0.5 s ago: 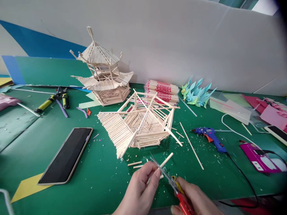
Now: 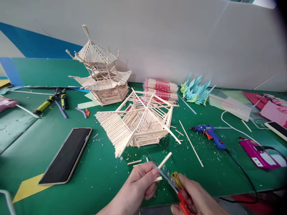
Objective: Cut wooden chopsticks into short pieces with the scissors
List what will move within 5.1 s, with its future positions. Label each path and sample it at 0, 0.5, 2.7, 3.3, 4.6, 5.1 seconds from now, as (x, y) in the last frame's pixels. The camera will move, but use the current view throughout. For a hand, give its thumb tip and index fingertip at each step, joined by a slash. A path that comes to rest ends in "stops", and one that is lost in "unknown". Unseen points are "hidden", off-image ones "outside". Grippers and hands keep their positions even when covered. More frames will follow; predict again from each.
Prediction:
long wooden chopstick: (191, 143) (191, 143) (191, 143) (191, 143) (186, 136) (196, 131)
partial wooden chopstick: (162, 164) (143, 155) (171, 187) (157, 161) (154, 170) (153, 172)
short chopstick piece: (158, 179) (142, 168) (134, 162) stops
short chopstick piece: hidden hidden (151, 182) hidden (142, 160) (143, 161)
left hand: (160, 168)/(158, 181) (141, 160)/(141, 174) (153, 188)/(153, 197) (141, 162)/(147, 156) (149, 171)/(155, 173) (148, 176)/(154, 175)

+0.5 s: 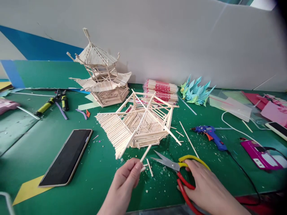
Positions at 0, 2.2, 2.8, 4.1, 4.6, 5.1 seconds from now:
long wooden chopstick: (190, 142) (190, 142) (190, 142) (187, 137) (196, 132) (181, 190)
partial wooden chopstick: (144, 156) (172, 188) (157, 162) (155, 172) (154, 173) (157, 181)
short chopstick piece: (143, 170) (135, 164) stops
short chopstick piece: hidden (151, 184) hidden (143, 161) (144, 163) (142, 165)
left hand: (142, 161)/(142, 176) (154, 190)/(153, 199) (141, 164)/(148, 157) (149, 172)/(155, 175) (148, 177)/(155, 176) (154, 185)/(155, 190)
right hand: (184, 182)/(184, 167) (176, 189)/(179, 206) (157, 165)/(156, 173) (192, 143)/(190, 138) (199, 140)/(198, 139) (193, 188)/(185, 182)

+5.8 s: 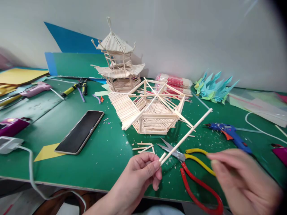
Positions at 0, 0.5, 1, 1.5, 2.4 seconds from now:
long wooden chopstick: (185, 137) (188, 152) (190, 151) (190, 148) (209, 151)
partial wooden chopstick: (162, 158) (171, 177) (172, 176) (171, 173) hidden
left hand: (163, 161)/(161, 168) (173, 171)/(171, 182) (173, 170)/(172, 182) (175, 171)/(177, 185) unknown
right hand: (210, 164)/(206, 158) (175, 162)/(173, 170) (176, 162)/(172, 167) (174, 162)/(174, 172) (170, 164)/(166, 169)

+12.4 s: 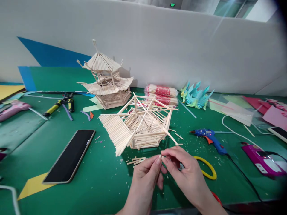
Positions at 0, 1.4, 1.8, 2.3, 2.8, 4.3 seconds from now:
long wooden chopstick: (162, 158) (145, 160) (157, 158) (170, 151) (178, 151) (175, 142)
short chopstick piece: (160, 157) (171, 162) (160, 160) (166, 177) (169, 175) (166, 167)
right hand: (165, 159)/(162, 157) (177, 162)/(176, 169) (164, 169)/(160, 175) (165, 167)/(168, 180) (170, 158)/(173, 170) (167, 159)/(166, 157)

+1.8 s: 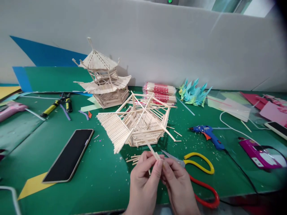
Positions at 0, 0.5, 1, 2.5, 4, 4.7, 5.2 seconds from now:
long wooden chopstick: (155, 155) (168, 148) (176, 148) (173, 139) (186, 131) (167, 134) (166, 135)
short chopstick piece: (158, 156) (164, 172) (167, 171) (164, 163) (176, 157) (162, 163) (162, 165)
left hand: (162, 163)/(168, 161) (174, 175)/(174, 192) (156, 162)/(157, 174) (170, 164)/(175, 178) (147, 186)/(153, 182) (166, 164)/(172, 174) (166, 162)/(173, 173)
right hand: (162, 165)/(158, 172) (163, 163)/(166, 176) (167, 154)/(171, 166) (165, 155)/(165, 153) (179, 148)/(174, 151) (161, 154)/(164, 169) (160, 154)/(162, 167)

